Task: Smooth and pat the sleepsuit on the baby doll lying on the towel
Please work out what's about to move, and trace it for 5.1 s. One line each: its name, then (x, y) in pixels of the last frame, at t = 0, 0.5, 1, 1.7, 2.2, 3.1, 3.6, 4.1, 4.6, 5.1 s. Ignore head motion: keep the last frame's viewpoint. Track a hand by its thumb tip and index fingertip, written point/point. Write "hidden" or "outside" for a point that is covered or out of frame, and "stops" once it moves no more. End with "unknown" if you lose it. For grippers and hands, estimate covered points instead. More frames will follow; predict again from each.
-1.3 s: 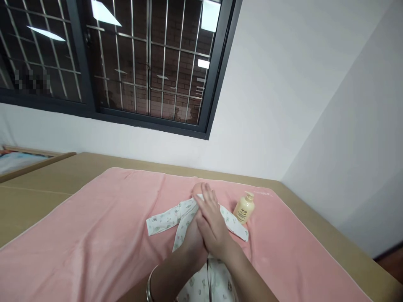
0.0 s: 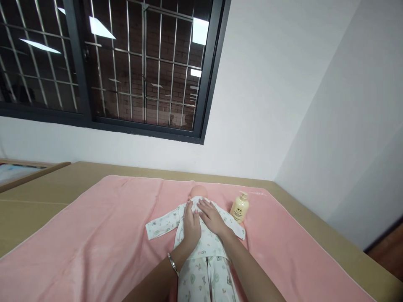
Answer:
right hand: (200, 214)/(194, 206) (199, 212)/(196, 203) (201, 208)/(199, 203) (204, 206)/(204, 203) (204, 206)/(204, 202) (203, 209)/(203, 202) (203, 210)/(203, 202) (201, 209)/(202, 202) (199, 209)/(199, 198) (199, 207)/(200, 198)

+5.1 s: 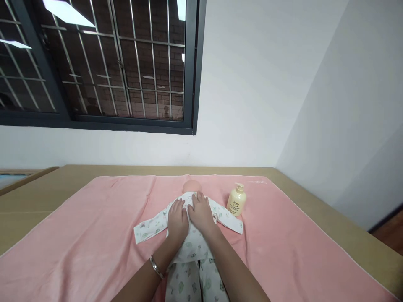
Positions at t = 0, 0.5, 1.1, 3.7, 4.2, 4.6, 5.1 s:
left hand: (183, 209)/(186, 200) (183, 207)/(186, 200) (220, 178)/(228, 181) (198, 206)/(210, 199) (178, 200)/(191, 191) unknown
right hand: (191, 204)/(193, 193) (190, 207)/(194, 196) (240, 184)/(242, 175) (206, 210)/(209, 185) (156, 269)/(180, 211) (208, 234)/(213, 195) (145, 267)/(162, 210)

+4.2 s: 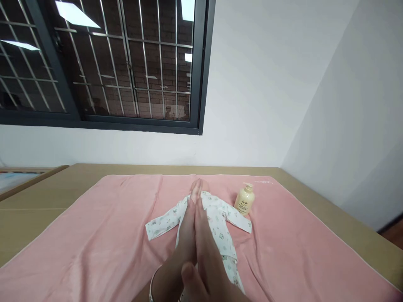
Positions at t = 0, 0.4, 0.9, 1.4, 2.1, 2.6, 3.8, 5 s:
baby doll in white patterned sleepsuit: (214, 231) (214, 231) (214, 231) (204, 235) (208, 234) stops
right hand: (182, 263)/(200, 208) (230, 231)/(231, 194) (170, 261)/(182, 207) (207, 200)/(205, 187) (204, 202)/(207, 194) (203, 204)/(202, 195) (204, 205)/(203, 193) (208, 202)/(209, 196)

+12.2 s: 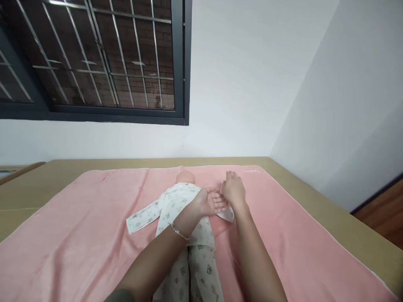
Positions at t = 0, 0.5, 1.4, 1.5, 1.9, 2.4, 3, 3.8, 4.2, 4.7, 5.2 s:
baby doll in white patterned sleepsuit: (180, 220) (180, 220) (180, 220) (180, 220) (180, 220) (180, 220) (181, 233) (183, 227) stops
left hand: (216, 189)/(223, 192) (181, 192)/(193, 188) (165, 195)/(190, 180) (171, 208)/(209, 196) (101, 206)/(148, 176) (173, 189)/(180, 177) (174, 190)/(176, 185) (171, 190)/(177, 190) (175, 191)/(179, 189) (182, 193)/(182, 187) (183, 194)/(181, 189)
right hand: (227, 181)/(227, 172) (225, 179)/(227, 171) (147, 250)/(158, 194) (174, 232)/(186, 180) outside/(107, 248) (170, 215)/(179, 182) (182, 198)/(184, 188) (184, 196)/(189, 186) (185, 194)/(189, 185) (186, 194)/(188, 190) (188, 195)/(191, 193)

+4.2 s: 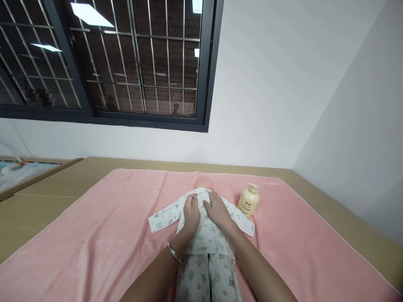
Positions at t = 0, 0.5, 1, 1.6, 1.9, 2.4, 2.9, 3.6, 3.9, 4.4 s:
right hand: (204, 200)/(207, 192) (205, 200)/(206, 197) (207, 202)/(209, 200) (207, 200)/(209, 194) (208, 201)/(210, 192) (209, 199)/(208, 194) (210, 199)/(211, 194) (210, 199)/(209, 196) (209, 201)/(208, 201) (209, 199)/(210, 193)

